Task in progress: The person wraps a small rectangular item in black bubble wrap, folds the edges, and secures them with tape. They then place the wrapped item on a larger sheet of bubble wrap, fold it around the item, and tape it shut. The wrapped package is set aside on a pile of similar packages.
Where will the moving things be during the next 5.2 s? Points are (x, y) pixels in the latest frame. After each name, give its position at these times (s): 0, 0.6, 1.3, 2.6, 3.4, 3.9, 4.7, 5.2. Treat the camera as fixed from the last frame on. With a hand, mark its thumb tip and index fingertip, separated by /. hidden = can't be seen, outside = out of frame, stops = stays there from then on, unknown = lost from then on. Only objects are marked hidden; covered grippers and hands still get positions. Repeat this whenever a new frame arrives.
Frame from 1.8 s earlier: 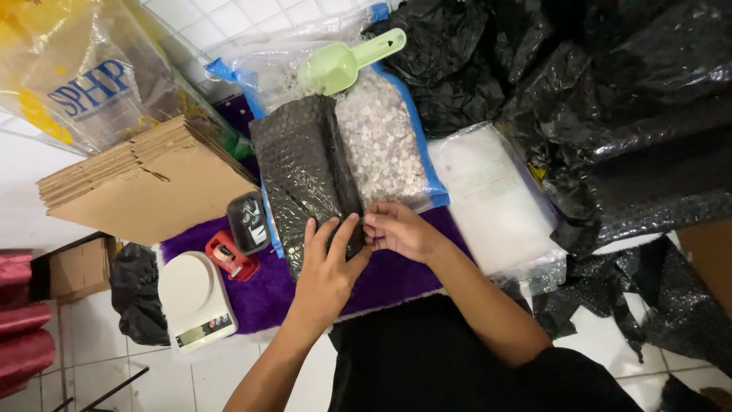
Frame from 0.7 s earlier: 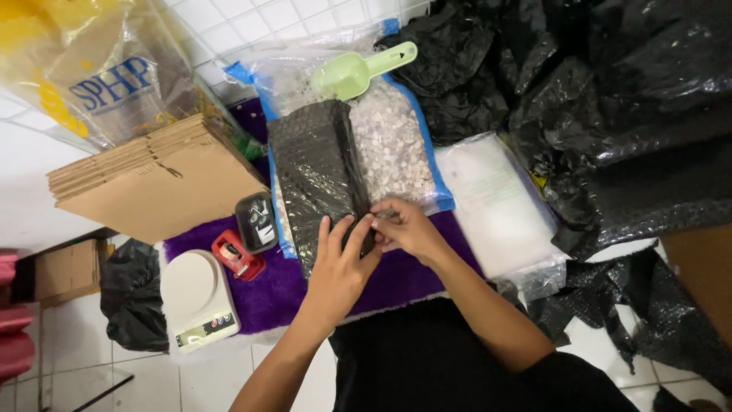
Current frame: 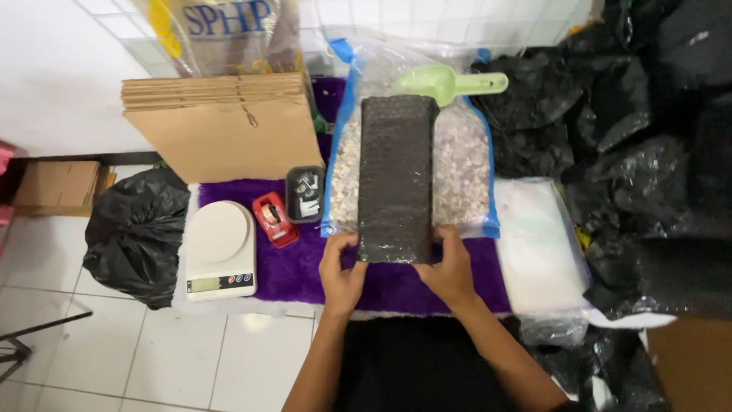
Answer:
cardboard box wrapped in black bubble wrap: (396, 179) (394, 176) (388, 169) (395, 156) (410, 175) (407, 177) (407, 176) (405, 168)
left hand: (367, 250)/(356, 239) (363, 250)/(358, 252) (367, 240)/(372, 212) (369, 217)/(370, 211) (419, 289)/(402, 260) (391, 97)/(391, 99) (409, 145)/(397, 90) (400, 82)/(394, 81)
right hand: (409, 253)/(432, 236) (425, 241)/(434, 252) (418, 231)/(432, 205) (429, 212)/(433, 190) (466, 218)/(473, 213) (440, 251)/(434, 255) (417, 230)/(414, 237) (410, 226)/(410, 235)

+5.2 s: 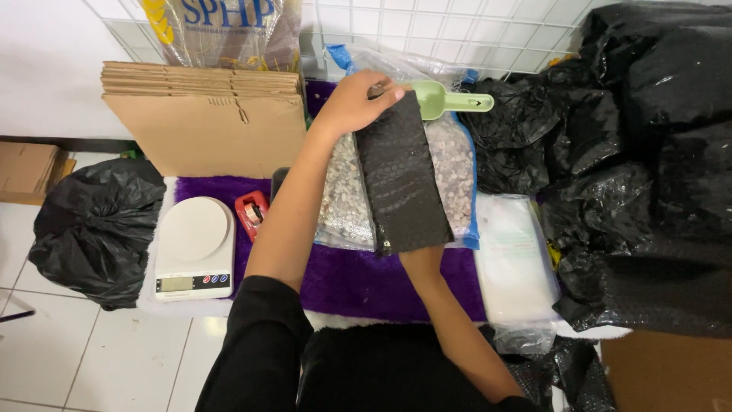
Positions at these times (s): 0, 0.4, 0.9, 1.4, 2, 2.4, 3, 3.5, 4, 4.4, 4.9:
cardboard box wrapped in black bubble wrap: (401, 174) (402, 167) (396, 157) (395, 157) (393, 161) (395, 160) (393, 157) (394, 151) (394, 147) (395, 145) (393, 140)
left hand: (402, 91)/(394, 90) (374, 185)/(395, 161) (403, 259)/(391, 212) (384, 217)/(355, 191) (378, 220)/(366, 223) (379, 218)/(367, 227) (387, 218)/(377, 221) (380, 246)/(389, 211) (385, 228)/(391, 218) (385, 224)/(392, 213) (395, 216)/(391, 206)
right hand: (400, 232)/(400, 241) (427, 276)/(423, 273) (418, 235)/(424, 212) (422, 213)/(438, 202) (413, 216)/(425, 204) (423, 214)/(440, 206) (418, 213)/(428, 211) (403, 239)/(408, 213) (410, 232)/(406, 219) (413, 225)/(409, 217) (410, 211)/(411, 205)

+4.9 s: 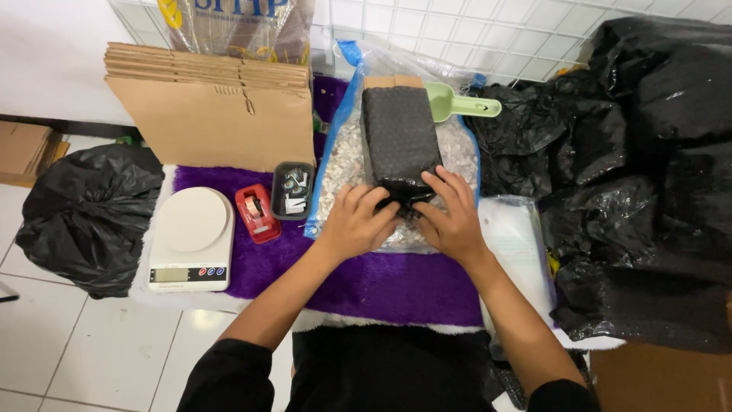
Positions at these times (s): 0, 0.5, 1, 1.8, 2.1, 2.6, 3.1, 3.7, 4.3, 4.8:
left hand: (399, 216)/(395, 206) (402, 203)/(398, 200) (402, 195)/(397, 197) (245, 228)/(242, 230) (261, 221)/(266, 226) (241, 217)/(260, 224) (240, 215)/(257, 224) (271, 236)/(271, 239) (268, 238)/(270, 241) (270, 244)/(270, 245)
right hand: (414, 212)/(415, 206) (411, 202)/(414, 201) (411, 193)/(416, 197) (410, 191)/(410, 186) stops

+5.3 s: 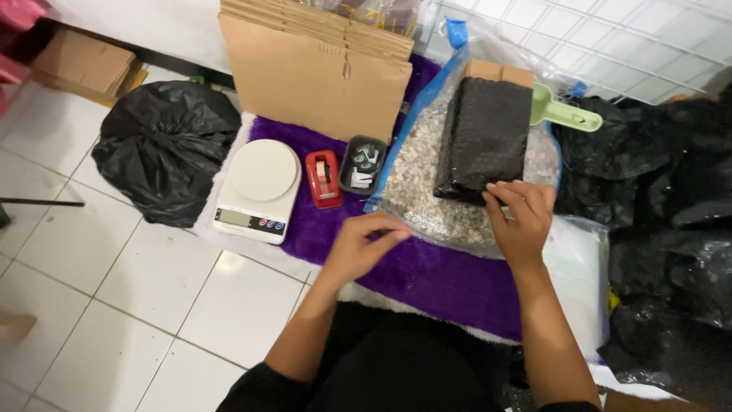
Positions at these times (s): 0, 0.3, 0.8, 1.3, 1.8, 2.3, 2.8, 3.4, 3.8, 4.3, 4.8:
strip of clear tape: (403, 228) (478, 220) (483, 234) (477, 229) hidden hidden hidden hidden hidden hidden hidden
left hand: (409, 234)/(412, 230) (478, 223)/(486, 214) (474, 237)/(472, 186) (472, 235)/(468, 187) (454, 215)/(465, 207) (451, 213)/(456, 208) (468, 204)/(468, 199) (472, 197)/(472, 192) (482, 190)/(473, 188) stops
right hand: (485, 190)/(489, 187) (486, 192)/(491, 185) (484, 235)/(492, 220) (477, 230)/(480, 225) (472, 239)/(529, 214) (466, 234)/(512, 208) (485, 214)/(518, 199) (482, 201)/(521, 184) (491, 193)/(534, 171) (491, 202)/(487, 199) (495, 188)/(490, 182)

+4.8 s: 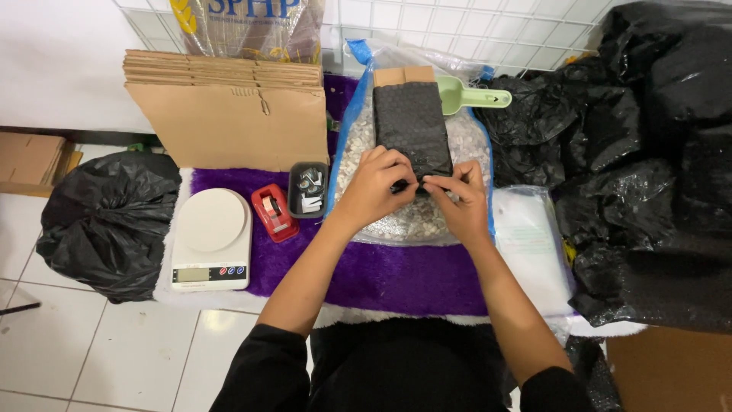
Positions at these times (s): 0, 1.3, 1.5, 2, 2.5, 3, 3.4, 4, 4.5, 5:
cardboard box wrapped in black bubble wrap: (411, 128) (409, 126) (409, 125) (409, 125) (412, 136) (432, 160) (445, 165) (449, 193) (445, 164) (450, 162)
left hand: (418, 186)/(409, 185) (415, 185)/(407, 186) (416, 184)/(408, 181) (415, 179)/(415, 174) (402, 141)/(377, 128) (408, 203)/(371, 173) (408, 180)/(382, 150) (378, 194)/(404, 185) (370, 166)/(395, 162) (378, 158)/(353, 135)
right hand: (430, 180)/(424, 176) (424, 164)/(438, 156) (423, 180)/(430, 167) (424, 179)/(422, 173) (438, 148)/(442, 133) (478, 149)/(477, 126) (498, 155)/(521, 162) (509, 165)/(494, 139) (493, 135)/(487, 130) (488, 137)/(505, 120)

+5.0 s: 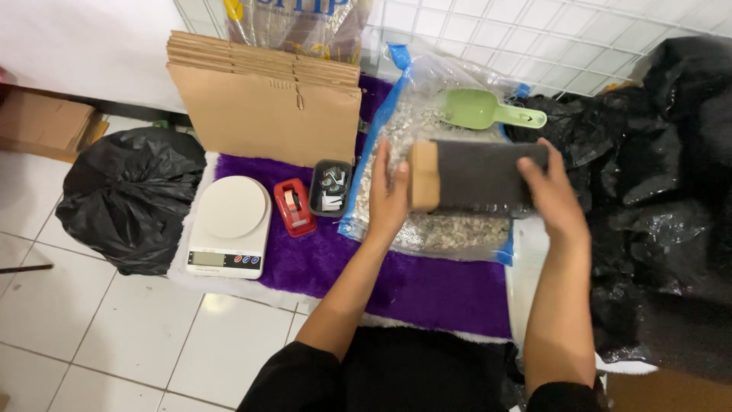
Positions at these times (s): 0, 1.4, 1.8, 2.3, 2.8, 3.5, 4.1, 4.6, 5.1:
cardboard box wrapped in black bubble wrap: (477, 176) (477, 174) (477, 174) (489, 192) (566, 389) outside outside outside outside
left hand: (407, 164)/(383, 138) (300, 228)/(295, 223) (366, 231)/(355, 214) (424, 179)/(414, 156) (544, 398)/(543, 331) outside/(618, 403) outside/(623, 393) outside/(626, 384) outside/(636, 374)
right hand: (520, 155)/(538, 140) (352, 229)/(349, 229) (405, 248)/(401, 245) (549, 200)/(557, 199) (643, 379)/(632, 346) outside (503, 405)/(502, 407) outside outside

